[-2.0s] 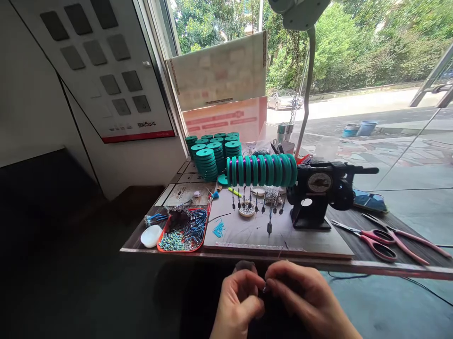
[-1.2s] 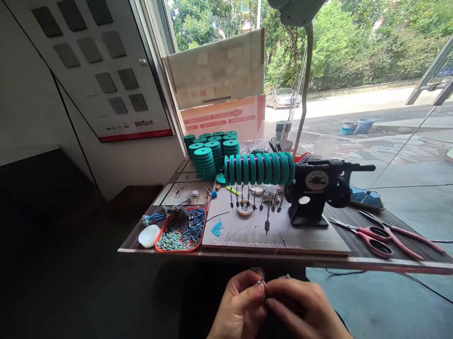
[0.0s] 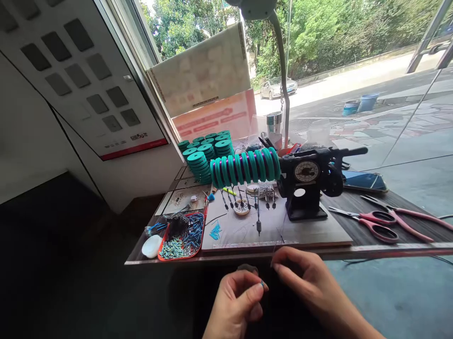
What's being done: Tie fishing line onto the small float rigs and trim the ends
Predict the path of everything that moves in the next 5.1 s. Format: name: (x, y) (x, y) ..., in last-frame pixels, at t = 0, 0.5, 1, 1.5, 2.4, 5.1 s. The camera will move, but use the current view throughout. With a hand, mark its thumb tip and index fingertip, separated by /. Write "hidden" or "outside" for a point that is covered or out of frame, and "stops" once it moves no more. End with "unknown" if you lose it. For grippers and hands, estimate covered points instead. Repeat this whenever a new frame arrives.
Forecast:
small float rig with fishing line: (263, 283) (262, 281) (261, 278) (261, 278) (263, 276) (252, 287)
left hand: (264, 286)/(262, 288) (264, 283)/(265, 291) (263, 278)/(264, 287) (262, 278)/(261, 285) (264, 271)/(260, 278) (241, 269)/(248, 275)
right hand: (275, 266)/(276, 277) (260, 270)/(264, 279) (261, 268)/(263, 276) (259, 267)/(263, 274) (264, 275)/(268, 291) (262, 287)/(269, 305)

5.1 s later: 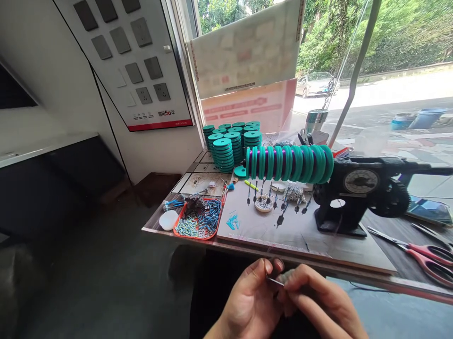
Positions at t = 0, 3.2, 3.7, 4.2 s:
pink-handled pliers: (440, 239) hidden outside outside
left hand: (266, 261)/(271, 269) (279, 298)/(283, 319) unknown

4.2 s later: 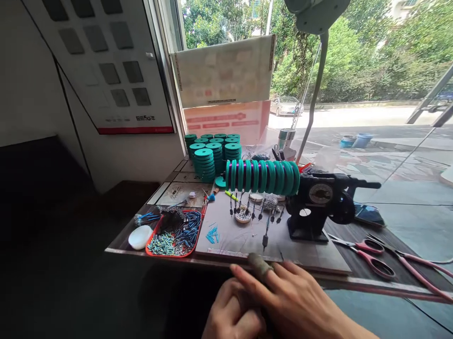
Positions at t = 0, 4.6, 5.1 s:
left hand: (262, 320)/(255, 334) (254, 291)/(250, 303) (253, 292)/(249, 300)

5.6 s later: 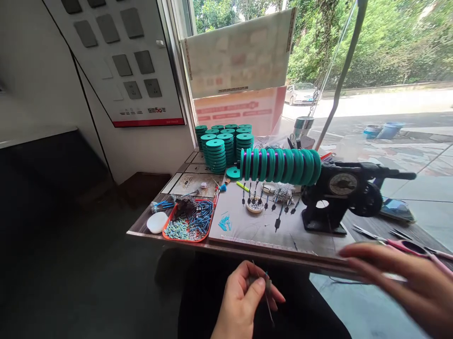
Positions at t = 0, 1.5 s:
small float rig with fishing line: (268, 299) (266, 289)
left hand: (268, 274)/(264, 281) (263, 281)/(271, 299)
right hand: (346, 266)/(342, 254) (265, 274)/(262, 279)

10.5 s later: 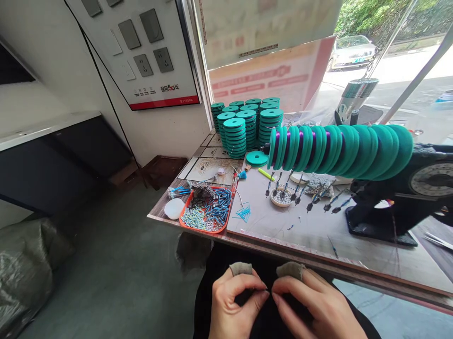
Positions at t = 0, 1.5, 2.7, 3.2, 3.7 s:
left hand: (268, 291)/(269, 293) (263, 285)/(266, 289) (259, 284)/(265, 292) (259, 286)/(266, 293) (259, 288)/(267, 296)
right hand: (280, 292)/(274, 298) (283, 285)/(273, 296) (279, 283)/(275, 296) (280, 286)/(271, 292) (277, 289)/(269, 288)

